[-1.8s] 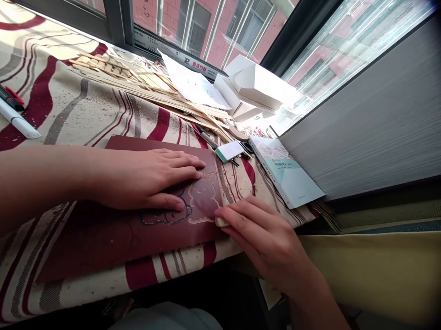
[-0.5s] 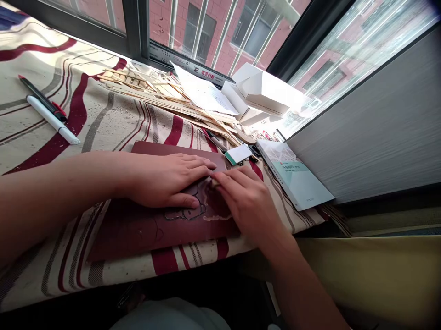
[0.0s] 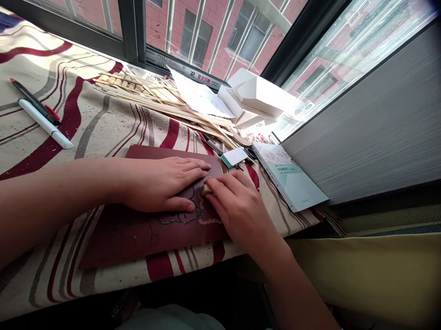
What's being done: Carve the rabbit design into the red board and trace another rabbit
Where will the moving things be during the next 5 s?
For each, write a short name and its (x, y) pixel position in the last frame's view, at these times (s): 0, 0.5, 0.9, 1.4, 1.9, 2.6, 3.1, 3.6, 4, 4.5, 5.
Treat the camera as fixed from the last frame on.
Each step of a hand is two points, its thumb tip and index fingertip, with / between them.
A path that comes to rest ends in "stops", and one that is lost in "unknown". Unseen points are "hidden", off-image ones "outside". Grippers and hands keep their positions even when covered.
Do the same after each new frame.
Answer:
small off-white eraser: (207, 190) (211, 171) (214, 185) (208, 191) (206, 198) (199, 213) (206, 215) (208, 232) (231, 202) (215, 193) (204, 208)
right hand: (210, 187)/(205, 182) (219, 179)/(211, 178) (224, 186)/(216, 188) (227, 196)/(214, 194) (215, 195)/(202, 188) (202, 219)/(198, 214) (206, 218)/(202, 216) (209, 222)/(208, 224) (225, 213)/(225, 213) (212, 192)/(214, 194) (203, 195)/(206, 196)

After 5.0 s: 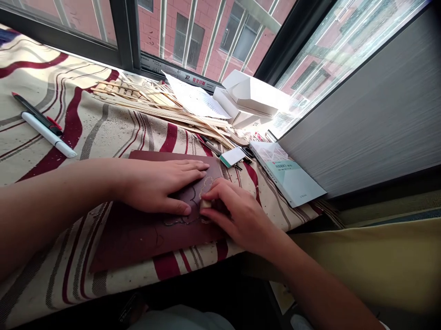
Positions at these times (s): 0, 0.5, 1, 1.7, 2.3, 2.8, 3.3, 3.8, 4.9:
small off-white eraser: (205, 206) (206, 210) (215, 172) (203, 203) (204, 208) (217, 224) (222, 228) (226, 221) (216, 200)
left hand: (189, 209)/(204, 173) (192, 209)/(205, 174) (188, 162)/(206, 155) (191, 173)/(209, 161) (190, 176)/(209, 163) (191, 179)/(207, 171) (182, 173)/(205, 172) (168, 171)/(204, 171) (189, 190)/(205, 176)
right hand: (204, 194)/(206, 195) (205, 202)/(208, 199) (209, 184)/(216, 184) (200, 193)/(203, 192) (204, 203)/(204, 206) (218, 212)/(215, 211) (224, 217)/(220, 217) (227, 213)/(224, 214) (214, 195)/(216, 194)

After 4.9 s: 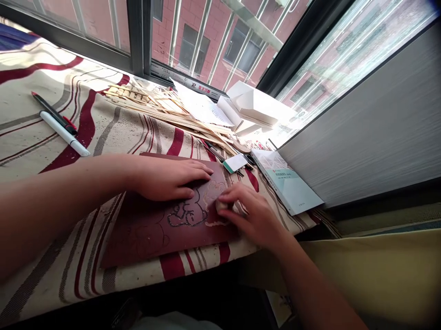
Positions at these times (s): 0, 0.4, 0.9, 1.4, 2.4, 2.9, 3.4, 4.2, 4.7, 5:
small off-white eraser: (221, 205) (211, 205) (225, 173) hidden hidden hidden hidden hidden hidden hidden
white marker with black end: (65, 134) (65, 134) (65, 134) (65, 134) (65, 134) (65, 134) (64, 134) (199, 134) (224, 139) (242, 152)
small white and green box: (235, 163) (235, 163) (235, 163) (235, 163) (251, 175) (246, 164) stops
left hand: (195, 195)/(210, 182) (193, 196)/(209, 168) (198, 196)/(211, 169) (196, 177)/(205, 162) (212, 228)/(227, 200) (212, 224)/(224, 195) (78, 135)/(70, 135) (193, 139)/(190, 144) (194, 148)/(185, 157) (204, 159)/(201, 167)
right hand: (219, 201)/(222, 200) (208, 194)/(212, 195) (224, 176)/(228, 174) (222, 259)/(203, 207) (213, 143)/(207, 144) (206, 141)/(200, 141) (208, 145)/(201, 147) (198, 143)/(192, 150) (214, 149)/(208, 138) (204, 147)/(214, 146)

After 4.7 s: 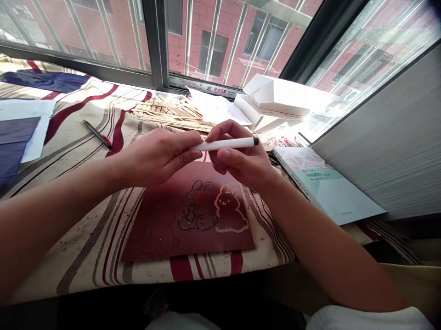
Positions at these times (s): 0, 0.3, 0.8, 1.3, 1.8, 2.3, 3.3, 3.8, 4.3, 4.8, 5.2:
white marker with black end: (224, 144) (238, 158) (240, 181) (229, 184) (230, 185) (233, 181) stops
left hand: (200, 153)/(194, 162) (209, 164)/(208, 173) (200, 167)/(199, 163) (196, 182)/(193, 177) (197, 183)/(191, 179) stops
right hand: (214, 155)/(211, 143) (203, 154)/(216, 151) (221, 220)/(224, 204) (213, 215)/(223, 203) (216, 216)/(226, 204) (217, 217)/(227, 201) (217, 215)/(228, 202) (216, 214)/(227, 202) (216, 214)/(228, 203) (215, 213)/(228, 203) (215, 210)/(228, 201)

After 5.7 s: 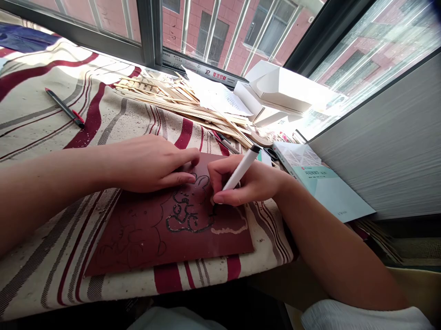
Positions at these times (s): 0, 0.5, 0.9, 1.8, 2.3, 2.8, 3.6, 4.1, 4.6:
white marker with black end: (237, 175) (238, 174) (238, 176) (238, 172) (238, 172) (238, 170) (238, 169) (238, 169) (241, 165)
right hand: (212, 207)/(228, 196) (212, 207)/(228, 195) (212, 207)/(227, 197) (212, 201)/(228, 192) (211, 199)/(227, 192) (211, 197)/(228, 192) (210, 196)/(227, 189) (211, 194)/(231, 187) (211, 188)/(231, 182)

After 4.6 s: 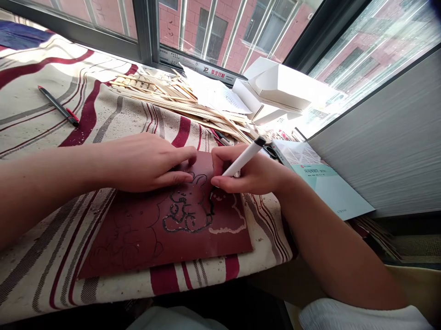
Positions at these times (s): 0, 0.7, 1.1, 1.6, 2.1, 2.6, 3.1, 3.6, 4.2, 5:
right hand: (209, 188)/(229, 181) (208, 193)/(228, 186) (210, 188)/(231, 182) (210, 188)/(231, 183) (210, 185)/(230, 182) (209, 186)/(229, 180) (209, 193)/(227, 190) (209, 192)/(228, 188) (212, 182)/(231, 176) (216, 177)/(233, 174)

